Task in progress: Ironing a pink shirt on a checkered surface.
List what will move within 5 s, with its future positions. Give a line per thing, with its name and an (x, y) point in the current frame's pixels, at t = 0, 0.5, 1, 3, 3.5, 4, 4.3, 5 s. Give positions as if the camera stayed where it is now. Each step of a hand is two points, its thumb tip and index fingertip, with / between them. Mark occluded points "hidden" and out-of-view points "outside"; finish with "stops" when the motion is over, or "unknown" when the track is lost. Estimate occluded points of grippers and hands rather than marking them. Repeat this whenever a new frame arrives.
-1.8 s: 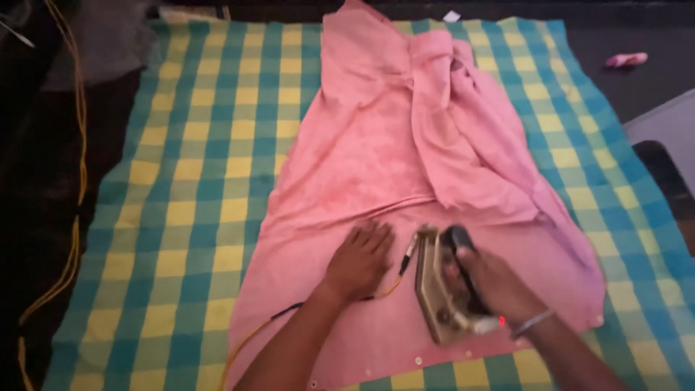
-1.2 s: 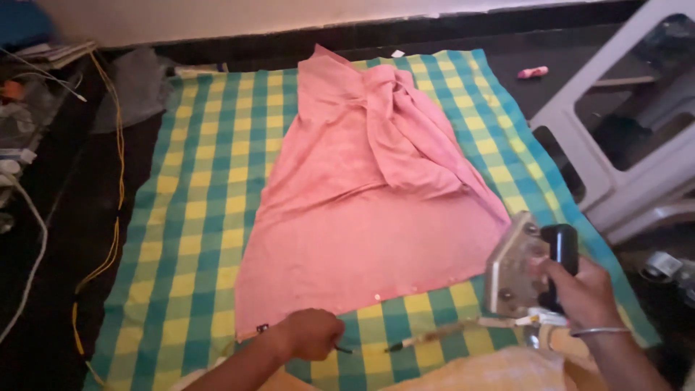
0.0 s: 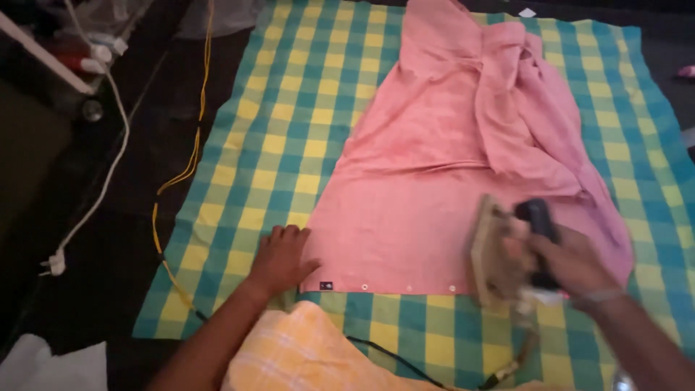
pink button-up shirt: (472, 163) (472, 163) (472, 163) (497, 135) (467, 156) (438, 176) (438, 178) (452, 164)
metal iron with black handle: (513, 255) (364, 209) (311, 213) outside outside outside stops
left hand: (318, 267)/(309, 233) (307, 279)/(308, 240) (296, 276)/(288, 236) (544, 92)/(546, 96) unknown
right hand: (529, 240)/(526, 249) (386, 194)/(392, 204) (336, 187)/(341, 200) unknown

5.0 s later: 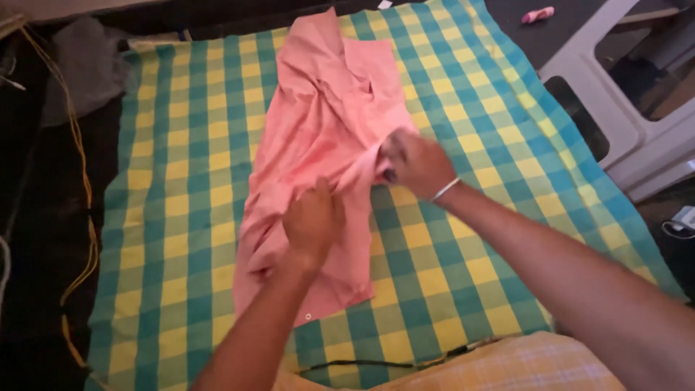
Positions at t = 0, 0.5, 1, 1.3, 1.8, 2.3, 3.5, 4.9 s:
pink button-up shirt: (324, 168) (358, 161) (364, 161) (368, 167) (358, 169) (343, 183) (236, 137) outside
metal iron with black handle: (687, 305) (687, 305) (683, 314) (649, 290) (620, 322) stops
left hand: (338, 198)/(329, 192) (353, 210)/(354, 194) (351, 223)/(353, 200) (344, 225)/(348, 203) (345, 218)/(349, 201) (333, 220)/(333, 201) outside unknown
right hand: (387, 146)/(390, 149) (670, 320)/(674, 321) (674, 300)/(668, 311) (633, 272)/(648, 292) outside/(598, 373) (663, 385)/(676, 375) unknown

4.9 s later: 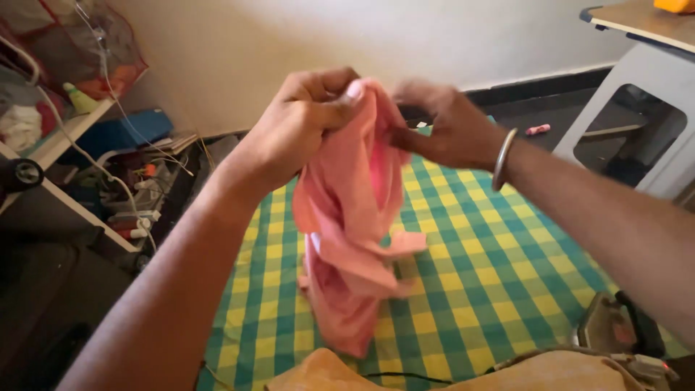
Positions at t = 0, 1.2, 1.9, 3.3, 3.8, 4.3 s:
pink button-up shirt: (353, 212) (398, 184) (414, 189) (432, 179) (470, 144) (525, 164)
left hand: (358, 80)/(372, 102) (227, 92)/(237, 86) (281, 92)/(275, 75) (444, 149)/(385, 135) (388, 84)/(387, 102) (369, 128)/(369, 123)
right hand: (384, 135)/(380, 95) (594, 62)/(580, 67) (595, 87)/(570, 64) (425, 5)/outside unknown

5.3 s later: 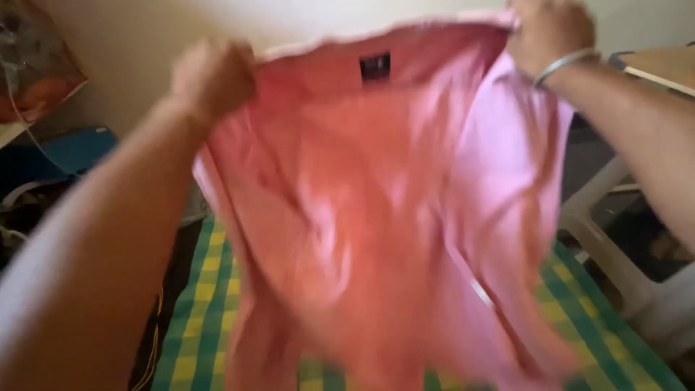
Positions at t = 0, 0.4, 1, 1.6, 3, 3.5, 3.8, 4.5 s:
pink button-up shirt: (386, 201) (372, 138) (371, 267) (374, 273) (377, 277) stops
left hand: (242, 73)/(242, 74) (244, 120)/(247, 107) (320, 372)/(326, 365) outside (367, 369)/(368, 348) (418, 379)/(427, 361) (470, 356)/(479, 348) (484, 377)/(485, 367)

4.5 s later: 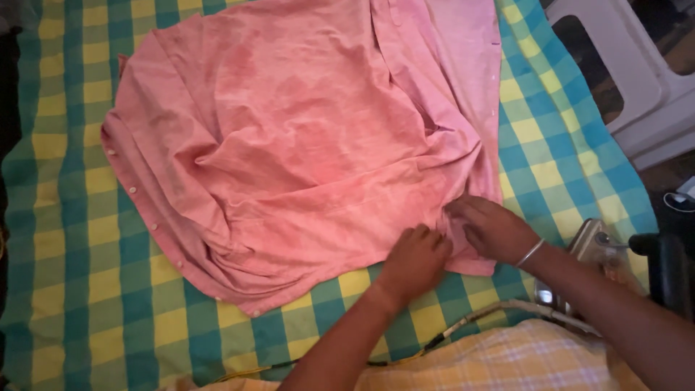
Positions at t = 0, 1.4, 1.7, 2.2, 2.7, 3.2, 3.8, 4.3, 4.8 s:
pink button-up shirt: (309, 147) (307, 145) (309, 146) (310, 143) (298, 155) (297, 143) (299, 143) (314, 148) (302, 141)
left hand: (439, 261)/(442, 249) (431, 203)/(431, 191) (428, 204)/(428, 175) (408, 200)/(417, 183) (410, 187)/(415, 173) (430, 224)/(423, 188) (401, 266)/(403, 239) (375, 276)/(379, 262) (364, 253)/(367, 240)
right hand: (470, 229)/(449, 214) (467, 221)/(457, 212) (469, 227)/(458, 202) (446, 200)/(433, 185) (469, 208)/(473, 200) (456, 221)/(451, 198) (440, 193)/(431, 173) (421, 212)/(419, 203) (653, 241)/(635, 254)

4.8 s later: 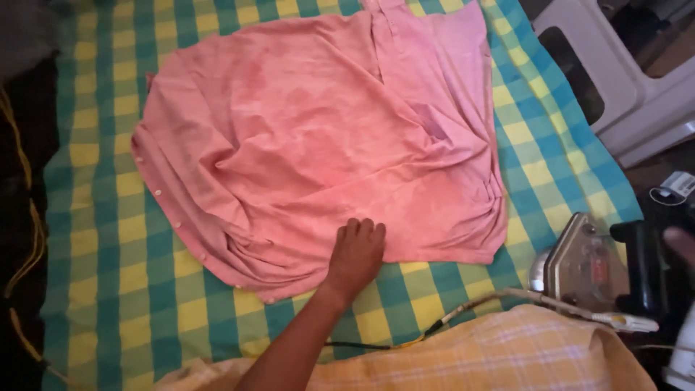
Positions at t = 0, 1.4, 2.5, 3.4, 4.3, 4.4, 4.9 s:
metal iron with black handle: (606, 269) (389, 219) (395, 216) (376, 224) (370, 216) (395, 209) (366, 223)
left hand: (374, 249)/(377, 237) (327, 277)/(327, 254) (319, 271)/(319, 266) (321, 276)/(316, 270) (319, 272)/(310, 268) stops
right hand: (650, 234)/(635, 248) (417, 166)/(405, 186) (439, 175)/(434, 187) (409, 181)/(393, 195) (408, 172)/(397, 188) (429, 160)/(423, 178) (408, 170)/(402, 190)

